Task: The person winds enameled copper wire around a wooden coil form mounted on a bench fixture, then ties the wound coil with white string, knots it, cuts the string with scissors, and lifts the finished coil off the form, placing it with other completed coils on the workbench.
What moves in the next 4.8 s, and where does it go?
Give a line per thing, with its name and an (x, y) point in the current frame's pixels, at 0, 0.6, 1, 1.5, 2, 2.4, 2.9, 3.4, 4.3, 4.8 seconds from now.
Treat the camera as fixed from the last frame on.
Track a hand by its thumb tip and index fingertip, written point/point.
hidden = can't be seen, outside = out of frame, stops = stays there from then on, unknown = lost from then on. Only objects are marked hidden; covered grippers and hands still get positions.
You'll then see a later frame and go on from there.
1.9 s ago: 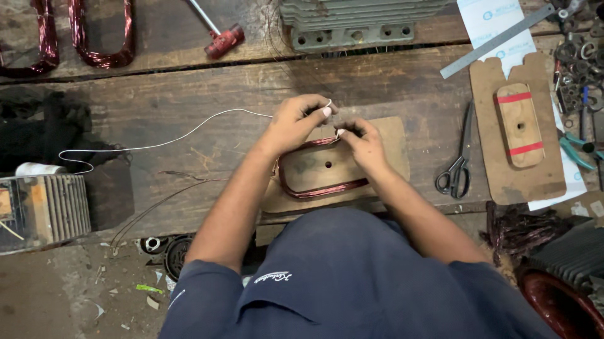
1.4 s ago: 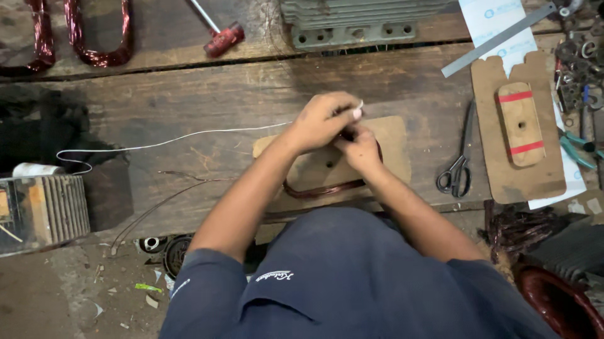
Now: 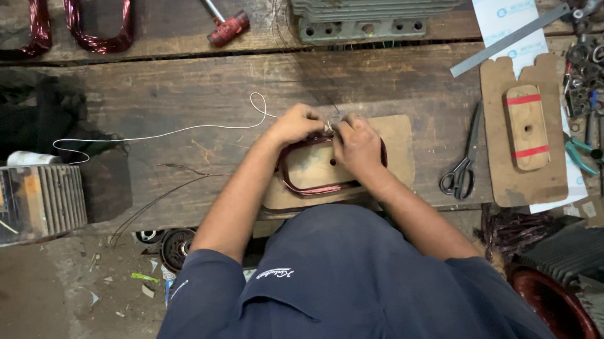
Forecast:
left hand: (326, 126)/(327, 128) (325, 129)/(317, 129) (326, 123)/(318, 120) (328, 123)/(327, 123) (325, 125)/(328, 124) (327, 119)/(328, 114) (327, 112)/(323, 107) (320, 111)/(316, 107) (324, 132)/(323, 121) (328, 133)/(326, 126)
right hand: (336, 136)/(338, 129) (333, 148)/(331, 139) (324, 177)/(320, 167) (324, 176)/(321, 170) (327, 170)/(325, 169) (329, 163)/(329, 167) (325, 160)/(325, 164) (324, 161)/(323, 164) (329, 161)/(329, 164) (366, 110)/(367, 101)

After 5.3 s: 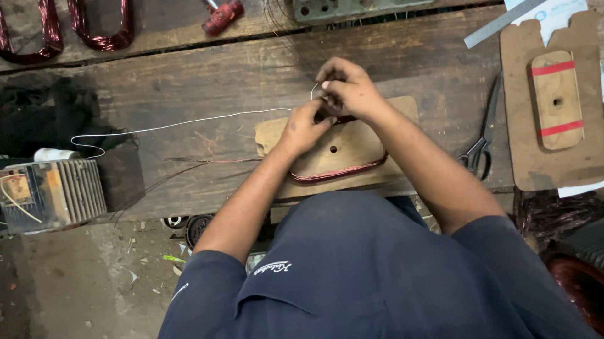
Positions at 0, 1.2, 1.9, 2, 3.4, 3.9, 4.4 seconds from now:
white string: (212, 118) (215, 119) (216, 118) (216, 118) (206, 119) (203, 120) (200, 121)
left hand: (331, 121)/(328, 110) (326, 116)/(323, 109) (325, 114)/(321, 108) (324, 114)/(319, 107) (328, 113)/(323, 108) (322, 105)/(318, 100) (327, 102)/(325, 97)
right hand: (326, 86)/(321, 79) (342, 117)/(348, 103) (330, 120)/(340, 106) (330, 122)/(342, 108) (340, 120)/(342, 110) (334, 135)/(334, 132) (331, 134)/(332, 120)

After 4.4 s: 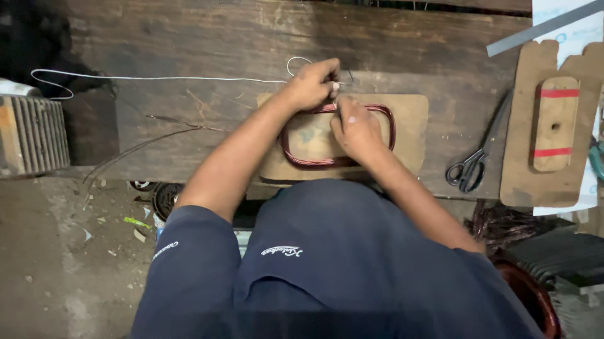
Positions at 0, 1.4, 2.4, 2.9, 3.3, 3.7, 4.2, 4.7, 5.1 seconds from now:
black scissors: (478, 154) (478, 154) (468, 149) (386, 174) (335, 162) (331, 140) (325, 128) (349, 143) (467, 151)
left hand: (335, 84)/(333, 78) (353, 48)/(352, 41) (308, 82)/(303, 86) (314, 79)/(313, 81) (313, 76)/(312, 78) (310, 82)/(308, 86) (310, 89)/(303, 92) (306, 86)/(300, 93) (300, 83)/(296, 86)
right hand: (335, 119)/(338, 104) (336, 89)/(337, 80) (442, 169)/(461, 170) (401, 201)/(372, 184) (365, 177)/(328, 187) (355, 151)/(320, 165) (347, 138)/(312, 151) (363, 166)/(340, 163) (449, 181)/(464, 174)

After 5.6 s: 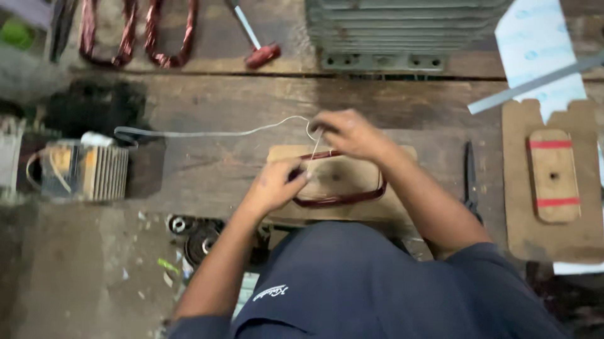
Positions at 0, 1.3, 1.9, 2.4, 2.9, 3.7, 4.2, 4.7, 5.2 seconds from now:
white string: (226, 134) (248, 137) stops
plain wooden coil form plate: (340, 178) (340, 178) (340, 178) (340, 178) (341, 180) (341, 182) (393, 184) (503, 215) (561, 186)
left hand: (305, 180)/(299, 177) (303, 209)/(317, 195) (310, 204)/(313, 197) (311, 201)/(311, 186) (339, 159)/(342, 150) (337, 159)/(340, 149) (337, 157)/(340, 149) (339, 161)/(343, 153) (340, 162)/(345, 155)
right hand: (322, 134)/(311, 126) (377, 160)/(374, 149) (377, 158)/(375, 149) (379, 166)/(364, 152) (390, 156)/(395, 142) (359, 167)/(369, 145) (426, 174)/(436, 151) (541, 236)/(559, 230) (599, 211)/outside

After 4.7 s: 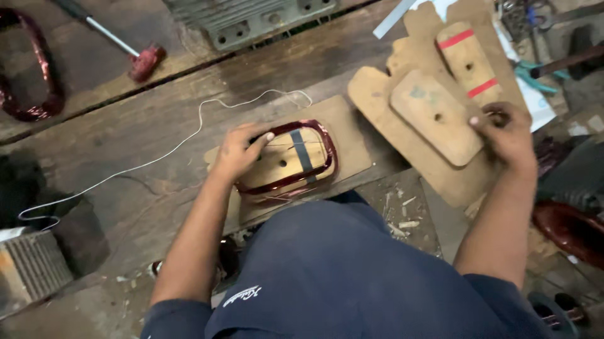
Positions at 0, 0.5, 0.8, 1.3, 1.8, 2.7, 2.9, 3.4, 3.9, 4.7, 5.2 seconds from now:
copper wire coil: (286, 157) (284, 158) (286, 160) (285, 164) (286, 174) (291, 177) (292, 177) (292, 178) (293, 180) (292, 175) (292, 175)
plain wooden coil form plate: (437, 118) (473, 70) (470, 66) stops
left hand: (270, 136)/(272, 126) (272, 137)/(274, 128) (275, 139)/(277, 127) (272, 144)/(274, 132) (285, 153)/(285, 142) (260, 157)/(260, 147) (260, 158)/(260, 148) (257, 159)/(257, 153) (257, 162)/(256, 156) (250, 162)/(254, 150) (252, 157)/(253, 145)
right hand: (474, 121)/(486, 110) (510, 78)/(538, 64) (391, 120)/(398, 98) (331, 145)/(318, 118) (305, 133)/(299, 124) (304, 141)/(296, 134) (304, 142)/(294, 135) (305, 142)/(297, 133) (308, 148)/(294, 138) (310, 140)/(307, 129) (310, 136)/(306, 127)

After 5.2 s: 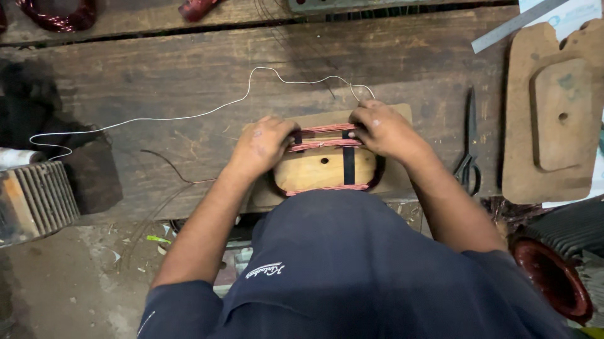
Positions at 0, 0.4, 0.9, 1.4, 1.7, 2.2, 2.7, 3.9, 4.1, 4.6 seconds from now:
left hand: (290, 139)/(294, 127) (290, 139)/(293, 128) (289, 144)/(294, 132) (295, 133)/(296, 125) (300, 135)/(292, 124) (288, 143)/(288, 125) (284, 142)/(280, 130) (295, 140)/(289, 125) (305, 138)/(302, 123) (308, 129)/(303, 123)
right hand: (355, 133)/(355, 122) (354, 134)/(355, 122) (357, 136)/(353, 125) (342, 129)/(338, 119) (345, 126)/(340, 116) (340, 128)/(338, 120) (340, 136)/(341, 120) (336, 137)/(336, 121) (337, 133)/(336, 119) (336, 134)/(344, 114)

